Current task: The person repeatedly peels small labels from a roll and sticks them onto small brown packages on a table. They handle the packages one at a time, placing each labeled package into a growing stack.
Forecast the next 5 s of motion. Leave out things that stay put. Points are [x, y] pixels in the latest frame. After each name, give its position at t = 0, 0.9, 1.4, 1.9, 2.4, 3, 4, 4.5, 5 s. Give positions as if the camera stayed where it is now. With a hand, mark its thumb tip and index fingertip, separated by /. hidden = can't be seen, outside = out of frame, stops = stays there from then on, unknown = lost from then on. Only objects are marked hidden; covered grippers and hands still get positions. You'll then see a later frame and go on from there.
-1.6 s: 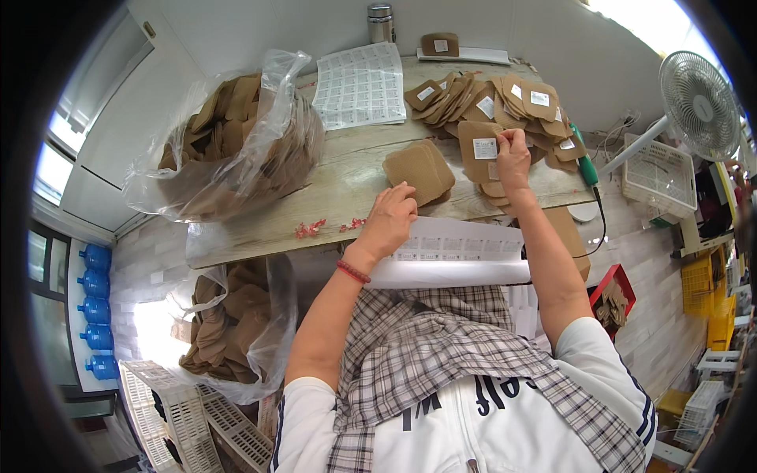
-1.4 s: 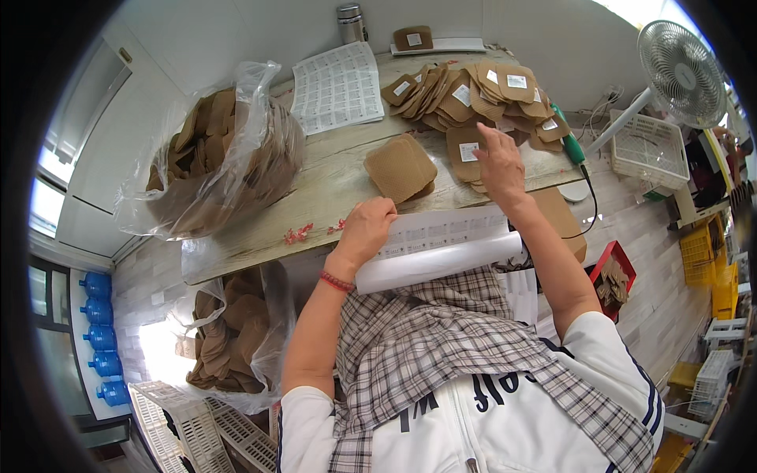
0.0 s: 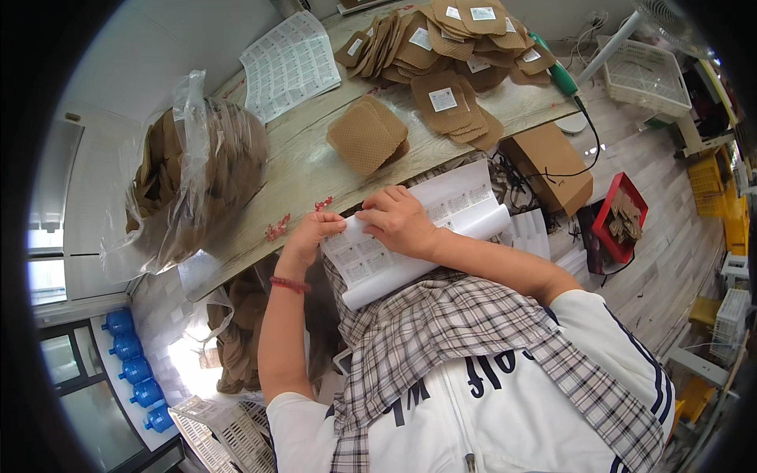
brown rounded pad: [441, 101] [435, 108] [420, 151] [396, 191] [376, 171] hidden [388, 178] [391, 164] [399, 164]
small white printed label: [442, 99] [438, 107] [423, 146] [400, 190] [410, 246] [399, 188] [394, 180] [398, 173] [400, 165]
left hand: [345, 224]/[347, 225] [342, 197]/[339, 189] [365, 153]/[396, 141] [366, 168]/[388, 152] [344, 155]/[361, 148] unknown
right hand: [372, 230]/[364, 218] [449, 96]/[459, 95] [441, 123]/[447, 117] [412, 175]/[414, 161] [424, 213]/[427, 214] [410, 169]/[416, 164] [404, 164]/[409, 157] [401, 158]/[415, 103] [419, 130]/[418, 133]

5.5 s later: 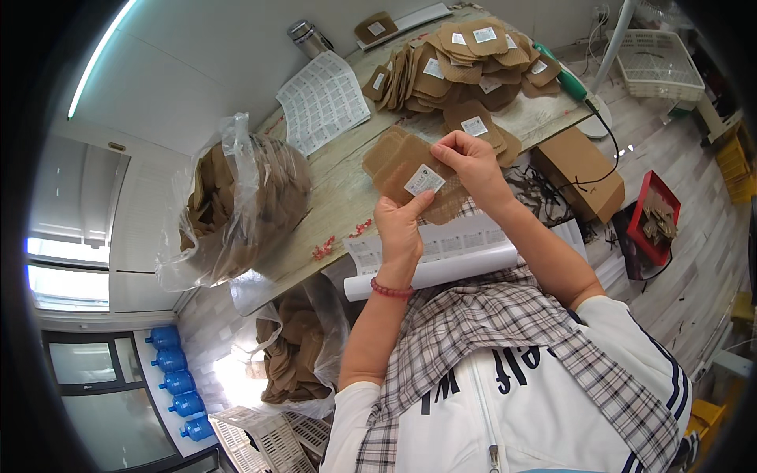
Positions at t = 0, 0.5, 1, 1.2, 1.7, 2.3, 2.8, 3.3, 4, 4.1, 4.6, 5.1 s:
brown rounded pad: [423, 180] [426, 178] [437, 182] [437, 184] [452, 179] [484, 131] stops
brown rounded pad: [386, 153] [386, 153] [386, 153] [386, 153] [386, 153] [386, 153] [386, 153] [386, 153] [386, 153] [386, 153] [396, 168] [400, 168]
small white printed label: [423, 182] [428, 181] [439, 183] [438, 184] [451, 179] [484, 131] stops
small white printed label: hidden hidden hidden hidden hidden hidden hidden hidden [389, 230] [407, 178] [403, 161] [405, 162]
left hand: [431, 191]/[413, 166] [419, 185]/[411, 168] [429, 190]/[426, 179] [428, 189]/[426, 179] [416, 193]/[426, 190] [364, 247]/[362, 242] [371, 247]/[376, 249] [375, 248]/[378, 249] [361, 235]/[361, 236] [370, 223]/[368, 222] [387, 177]/[387, 178] [391, 175]/[394, 175]
right hand: [434, 147]/[434, 152] [429, 164]/[425, 164] [440, 168]/[437, 168] [437, 173]/[437, 167] [449, 170]/[449, 165] [403, 234]/[400, 221] [382, 254]/[377, 249] [378, 256]/[382, 253] [397, 219]/[400, 216] [411, 169]/[414, 168] [403, 150]/[407, 146] [406, 151]/[408, 147]

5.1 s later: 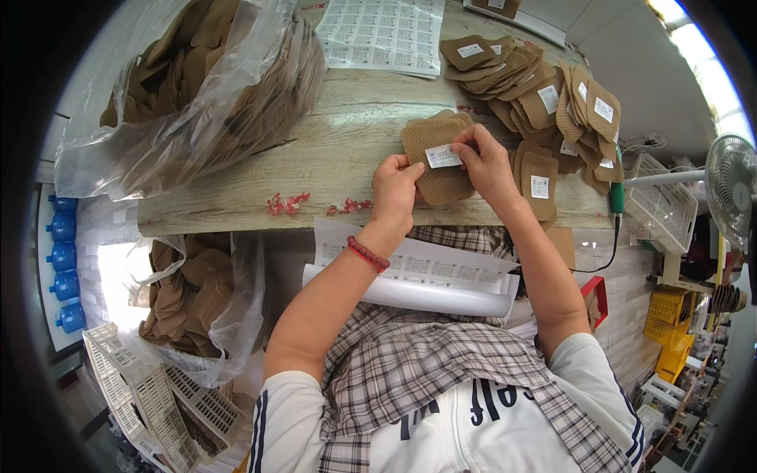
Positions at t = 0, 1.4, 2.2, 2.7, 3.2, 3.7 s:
brown rounded pad: [438, 161] [436, 160] [439, 157] [448, 154] [537, 163] [509, 204]
small white printed label: [444, 156] [434, 160] [440, 157] [450, 153] [539, 163] [510, 204]
left hand: [419, 160]/[419, 160] [424, 167]/[416, 158] [427, 164]/[424, 153] [408, 166]/[413, 162] [406, 186]/[410, 183] [497, 212]/[495, 187]
right hand: [454, 147]/[458, 144] [450, 154]/[457, 136] [452, 146]/[462, 135] [478, 133]/[477, 136] [568, 156]/[565, 156] [544, 179]/[537, 175]

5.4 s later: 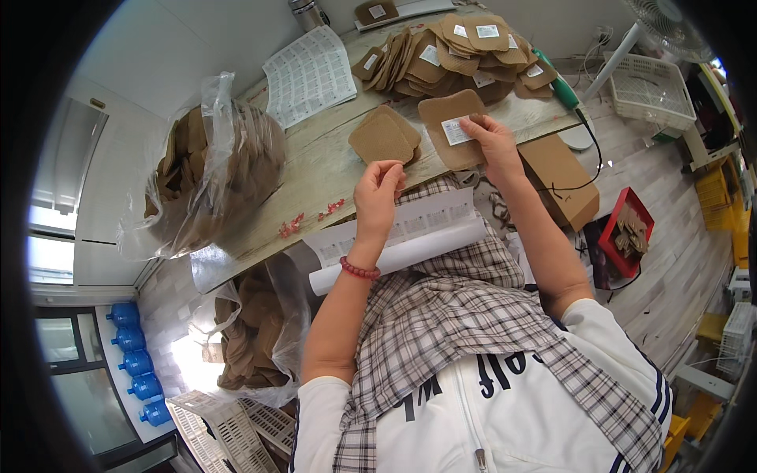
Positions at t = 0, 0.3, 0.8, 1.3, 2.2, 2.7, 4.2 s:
curled white label sheet roll: [400, 236] [395, 250] [399, 240] [395, 253] [393, 259] [376, 276] [358, 254]
left hand: [400, 169]/[401, 171] [376, 252]/[375, 237] [335, 260]/[326, 257] [328, 272]/[317, 253] [323, 289]/[320, 277] [307, 273]/[311, 269] [386, 206]/[383, 207]
right hand: [462, 120]/[457, 121] [472, 141]/[481, 122] [466, 204]/[474, 199] [458, 207]/[446, 187] [452, 198]/[449, 190] [432, 222]/[439, 216] [419, 132]/[418, 135]

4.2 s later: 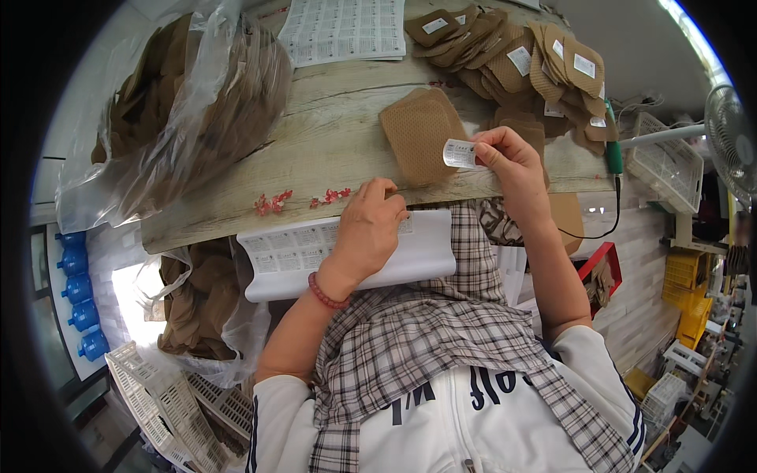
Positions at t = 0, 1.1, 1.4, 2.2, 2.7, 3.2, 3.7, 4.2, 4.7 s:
curled white label sheet roll: [349, 254] [349, 234] [348, 234] [352, 233] [349, 233] [348, 236] [335, 251] [339, 262] [362, 264]
brown rounded pad: [420, 140] [420, 140] [420, 140] [420, 140] [420, 140] [420, 140] [408, 166] [405, 171] [512, 132]
small white printed label: [461, 154] [421, 142] [422, 143] [416, 139] [417, 143] [417, 142] [410, 165] [406, 169] [516, 133]
left hand: [402, 213]/[397, 212] [409, 195]/[405, 193] [408, 196]/[405, 194] [405, 196]/[406, 197] [404, 198]/[409, 195] [405, 198]/[408, 197] [392, 211]/[391, 210] [397, 226]/[392, 224] [405, 225]/[401, 224]
right hand: [479, 148]/[474, 148] [428, 130]/[432, 130] [429, 130]/[432, 131] [426, 130]/[431, 130] [425, 131]/[429, 126] [434, 120]/[432, 102] [429, 146]/[433, 146] [426, 149]/[431, 145] [534, 123]/[542, 114]

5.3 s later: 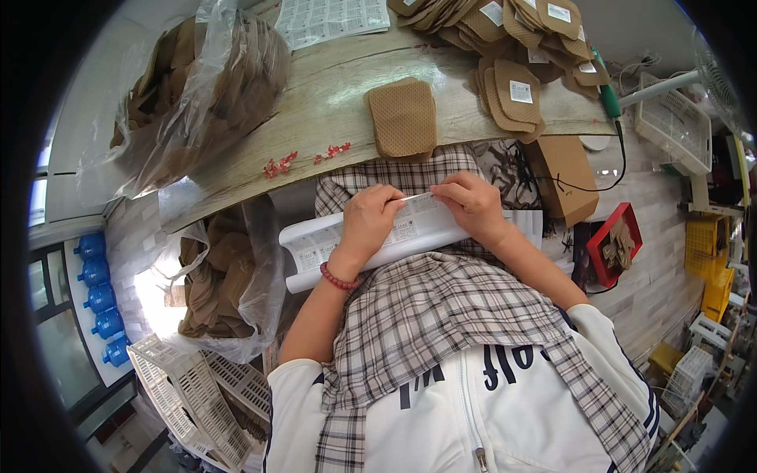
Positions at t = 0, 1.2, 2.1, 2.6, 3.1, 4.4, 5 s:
curled white label sheet roll: [390, 234] [363, 204] [363, 204] [366, 209] [367, 210] [408, 208] [395, 226]
brown rounded pad: [402, 118] [402, 118] [402, 118] [402, 118] [404, 120] [507, 90] [507, 90]
small white printed label: hidden [418, 121] [415, 126] [411, 126] [408, 121] [507, 91] [507, 91]
left hand: [404, 198]/[403, 196] [391, 174]/[396, 172] [392, 174]/[396, 174] [395, 174]/[398, 173] [399, 170]/[398, 171] [427, 165]/[426, 162] [395, 203]/[396, 199]
right hand: [439, 196]/[439, 191] [423, 110]/[426, 112] [422, 113]/[427, 113] [420, 115]/[422, 92] [425, 102]/[424, 96] [446, 162]/[447, 142] [435, 193]/[431, 186]

